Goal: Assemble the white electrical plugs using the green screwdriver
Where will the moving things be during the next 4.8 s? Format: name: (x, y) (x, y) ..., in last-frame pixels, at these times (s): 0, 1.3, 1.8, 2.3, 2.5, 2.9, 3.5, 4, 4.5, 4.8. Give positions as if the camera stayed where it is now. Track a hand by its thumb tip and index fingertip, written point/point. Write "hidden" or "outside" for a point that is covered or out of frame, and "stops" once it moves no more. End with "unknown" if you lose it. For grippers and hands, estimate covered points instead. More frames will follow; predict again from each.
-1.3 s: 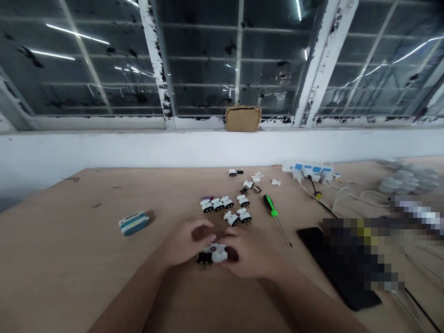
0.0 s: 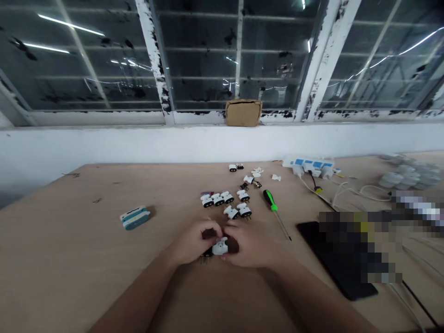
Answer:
opened white plug with cover: (216, 248) (215, 242) (215, 244) (216, 239) (214, 238) (199, 220) (196, 216) stops
white plug with black base: (232, 213) (232, 213) (232, 213) (232, 213) (232, 213) (232, 213) (232, 213) (229, 223) (229, 226) (229, 226)
black smartphone: (332, 258) (332, 258) (332, 258) (332, 258) (332, 258) (332, 258) (332, 258) (332, 258) (323, 244) (325, 246)
left hand: (218, 239)/(221, 240) (216, 252)/(219, 241) (215, 251)/(218, 243) (215, 247)/(219, 242) (214, 245)/(216, 241) (202, 223)/(203, 217) (201, 220)/(202, 207) (226, 232)/(230, 219) (230, 234)/(235, 226) (231, 236)/(234, 228)
right hand: (224, 257)/(221, 243) (228, 254)/(227, 245) (228, 251)/(227, 244) (230, 246)/(224, 239) (230, 246)/(220, 230) (242, 211)/(241, 213) (239, 216)/(237, 212) (243, 214)/(240, 213) (316, 248)/(324, 231) (319, 246)/(328, 230)

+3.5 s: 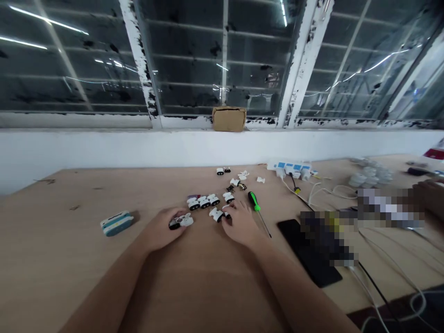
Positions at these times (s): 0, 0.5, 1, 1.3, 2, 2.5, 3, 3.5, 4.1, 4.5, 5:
white plug with black base: (216, 215) (214, 226) (214, 229) (214, 230) (214, 230) (214, 233) (211, 238) stops
black smartphone: (307, 252) (307, 252) (299, 241) (301, 242) (305, 249) stops
left hand: (186, 224)/(188, 212) (210, 235)/(215, 222) (215, 237)/(219, 229) (215, 239)/(219, 230) (214, 240)/(220, 233) (211, 239)/(220, 236) (204, 247)/(214, 229) (205, 248)/(215, 233) (206, 246)/(216, 229) stops
right hand: (224, 219)/(222, 215) (227, 217)/(224, 215) (293, 245)/(301, 229) (296, 243)/(304, 228) (302, 240)/(312, 223) (300, 226)/(298, 224) (227, 208)/(225, 209) (229, 211)/(224, 210) (238, 222)/(233, 223) (311, 262)/(302, 257) (332, 268)/(320, 252)

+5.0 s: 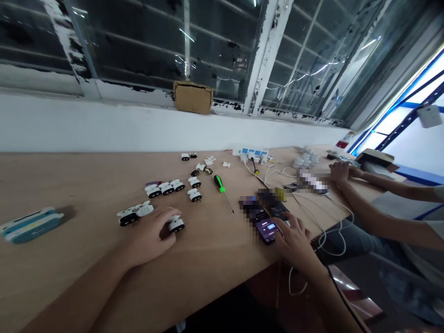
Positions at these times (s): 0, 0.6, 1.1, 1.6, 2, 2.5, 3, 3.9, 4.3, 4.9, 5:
black smartphone: (259, 221) (259, 221) (259, 221) (262, 221) (261, 221) (257, 233) stops
right hand: (277, 230)/(270, 220) (274, 233)/(266, 223) (282, 235)/(273, 227) (282, 234)/(275, 223) (264, 236)/(271, 223) (257, 249)/(264, 229) (256, 233)/(258, 221) (263, 220)/(251, 217) (264, 220)/(253, 216) (266, 225)/(255, 225) (266, 224)/(253, 218)

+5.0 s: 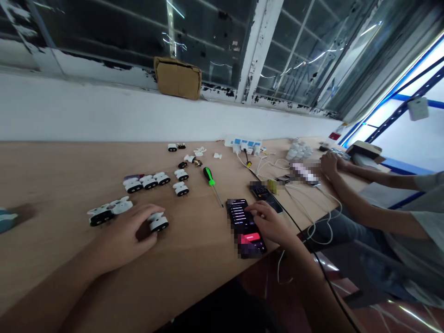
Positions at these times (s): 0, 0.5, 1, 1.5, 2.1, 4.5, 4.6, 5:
white plug with black base: (158, 222) (158, 223) (159, 222) (159, 222) (159, 224) (163, 224) (165, 225) (165, 228)
green and black screwdriver: (212, 182) (212, 182) (212, 182) (212, 182) (212, 182) hidden (188, 173) (177, 182)
black smartphone: (246, 228) (246, 228) (246, 228) (246, 228) (244, 228) (246, 204) stops
left hand: (152, 230)/(163, 212) (153, 231)/(163, 212) (152, 231)/(163, 212) (153, 232)/(163, 212) (153, 231)/(164, 212) (156, 233)/(164, 216) (158, 235)/(167, 218) (165, 236)/(169, 223)
right hand: (255, 219)/(243, 213) (254, 218)/(248, 208) (254, 214)/(244, 206) (254, 218)/(250, 205) (240, 244)/(253, 209) unknown

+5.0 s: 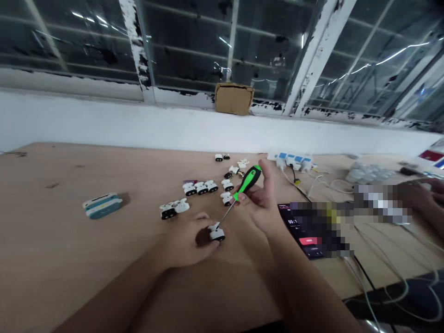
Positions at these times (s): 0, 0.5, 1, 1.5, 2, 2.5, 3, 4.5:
green and black screwdriver: (239, 192) (234, 197) (223, 206) (215, 197) (218, 192) (221, 189) (216, 192) (219, 193)
left hand: (216, 241)/(219, 229) (216, 237)/(218, 229) (213, 234)/(214, 231) (212, 234)/(209, 234) (209, 230)/(209, 230) stops
right hand: (238, 195)/(259, 162) (231, 201)/(246, 168) (212, 179)/(221, 184) (212, 174)/(214, 175) (210, 177)/(205, 169) (202, 176)/(210, 172) (205, 179)/(211, 176) (212, 175)/(204, 176)

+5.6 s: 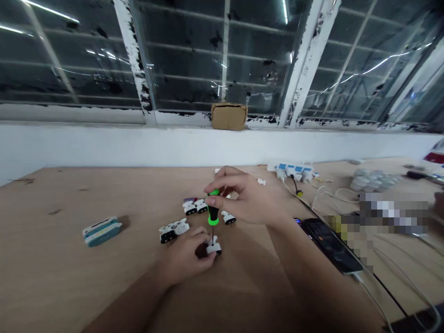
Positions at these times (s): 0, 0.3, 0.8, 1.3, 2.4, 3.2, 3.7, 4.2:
right hand: (207, 201)/(204, 196) (212, 198)/(203, 193) (210, 196)/(199, 194) (198, 199)/(200, 191) (201, 203)/(205, 199) (208, 200)/(202, 194) (208, 194)/(201, 185) (209, 195)/(199, 182)

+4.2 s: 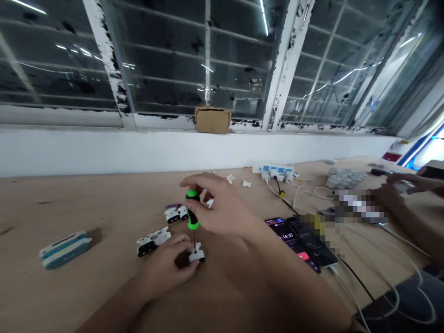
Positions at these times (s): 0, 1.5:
green and black screwdriver: (193, 221) (202, 204)
left hand: (194, 258)/(195, 257) (195, 247)/(195, 247)
right hand: (188, 203)/(177, 190) (201, 184)/(198, 173)

